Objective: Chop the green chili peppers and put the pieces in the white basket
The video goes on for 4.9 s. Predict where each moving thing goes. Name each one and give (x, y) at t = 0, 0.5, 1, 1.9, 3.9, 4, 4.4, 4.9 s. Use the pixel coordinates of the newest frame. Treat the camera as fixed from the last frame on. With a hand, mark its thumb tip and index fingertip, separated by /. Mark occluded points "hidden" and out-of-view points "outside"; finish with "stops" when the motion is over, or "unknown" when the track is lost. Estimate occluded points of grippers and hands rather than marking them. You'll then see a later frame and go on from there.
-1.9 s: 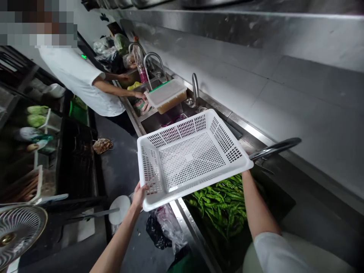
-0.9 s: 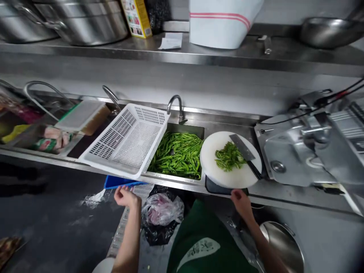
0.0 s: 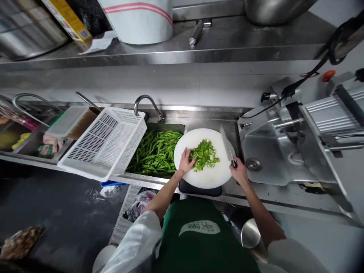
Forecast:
steel cleaver with black handle: (228, 149) (225, 172) (212, 175) (194, 158) (228, 168) (225, 167) (220, 165) (207, 160)
heap of chopped green chili pieces: (204, 154) (205, 154) (207, 151) (178, 140) (109, 152) stops
small heap of chopped green chili pieces: hidden hidden hidden (187, 146) (216, 152) (216, 152) (217, 150) (200, 145)
left hand: (196, 158)/(192, 149) (209, 170)/(203, 155) (216, 164)/(214, 156) (174, 147)/(172, 138) (216, 165)/(220, 149) (218, 164)/(221, 150) (221, 158)/(221, 148) (205, 152)/(205, 143)
right hand: (230, 164)/(231, 159) (228, 180)/(231, 187) (213, 180)/(216, 186) (173, 168)/(178, 173) (225, 168)/(227, 176) (223, 166)/(225, 174) (216, 164)/(217, 170) (196, 160)/(200, 166)

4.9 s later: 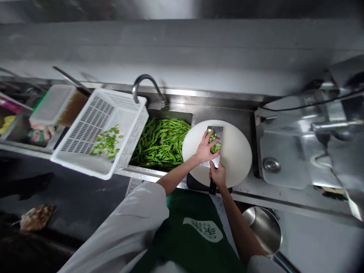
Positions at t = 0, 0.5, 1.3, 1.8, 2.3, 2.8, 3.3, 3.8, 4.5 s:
steel cleaver with black handle: (214, 153) (112, 131) (206, 149) (219, 159) (245, 162) stops
small heap of chopped green chili pieces: (214, 143) (88, 124) hidden hidden hidden hidden hidden hidden hidden
left hand: (219, 151)/(219, 140) (106, 124)/(100, 118) (166, 155)/(167, 152) (183, 142)/(176, 135) (189, 138)/(193, 136) (210, 166)/(211, 169) (204, 161)/(204, 165) (201, 158)/(201, 161) (190, 152)/(192, 155)
right hand: (210, 161)/(213, 167) (115, 139)/(118, 139) (207, 165)/(211, 168) (218, 174)/(222, 178) (244, 175)/(248, 177) stops

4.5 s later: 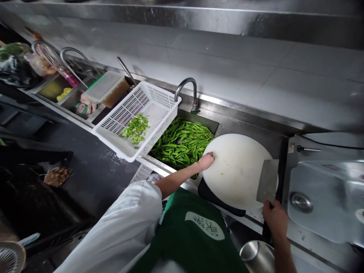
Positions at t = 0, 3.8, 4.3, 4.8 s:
bunch of whole green chili peppers: hidden (190, 133) (185, 126) (176, 117)
left hand: (211, 160)/(211, 163) (191, 135)/(190, 129) unknown

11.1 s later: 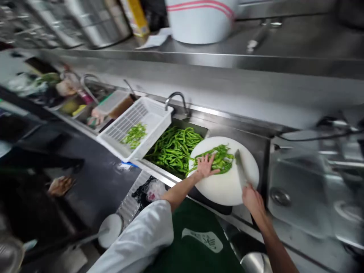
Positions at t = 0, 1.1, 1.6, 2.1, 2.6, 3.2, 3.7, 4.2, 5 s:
steel cleaver with black handle: hidden (247, 177) (254, 179) (257, 179) stops
bunch of whole green chili peppers: (215, 159) (223, 161) (226, 165) (225, 169) (228, 168) (231, 166) (225, 171) (222, 170) (226, 170)
left hand: (217, 169)/(214, 157) (225, 176)/(228, 175) (232, 183)/(230, 182) (230, 168)/(231, 164) unknown

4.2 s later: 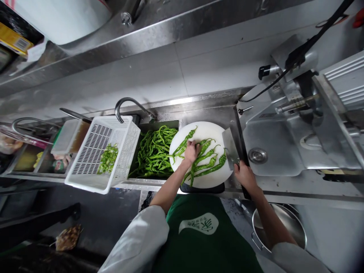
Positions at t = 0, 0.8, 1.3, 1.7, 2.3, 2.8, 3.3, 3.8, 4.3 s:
steel cleaver with black handle: (231, 150) (231, 150) (232, 152) (240, 163) (232, 171) (230, 164) (225, 160) (220, 158) (221, 159)
left hand: (200, 146)/(197, 142) (216, 161)/(215, 157) (211, 171)/(213, 165) (216, 168)/(215, 160) (215, 167)/(214, 161) (209, 159)/(210, 156) (206, 154)/(205, 150) stops
right hand: (236, 165)/(237, 166) (236, 166)/(237, 166) (237, 167)/(238, 167) (249, 183)/(250, 184) (248, 190)/(249, 192) (242, 181)/(245, 183) (237, 177)/(240, 179) (232, 176)/(235, 177) (232, 173)/(233, 174)

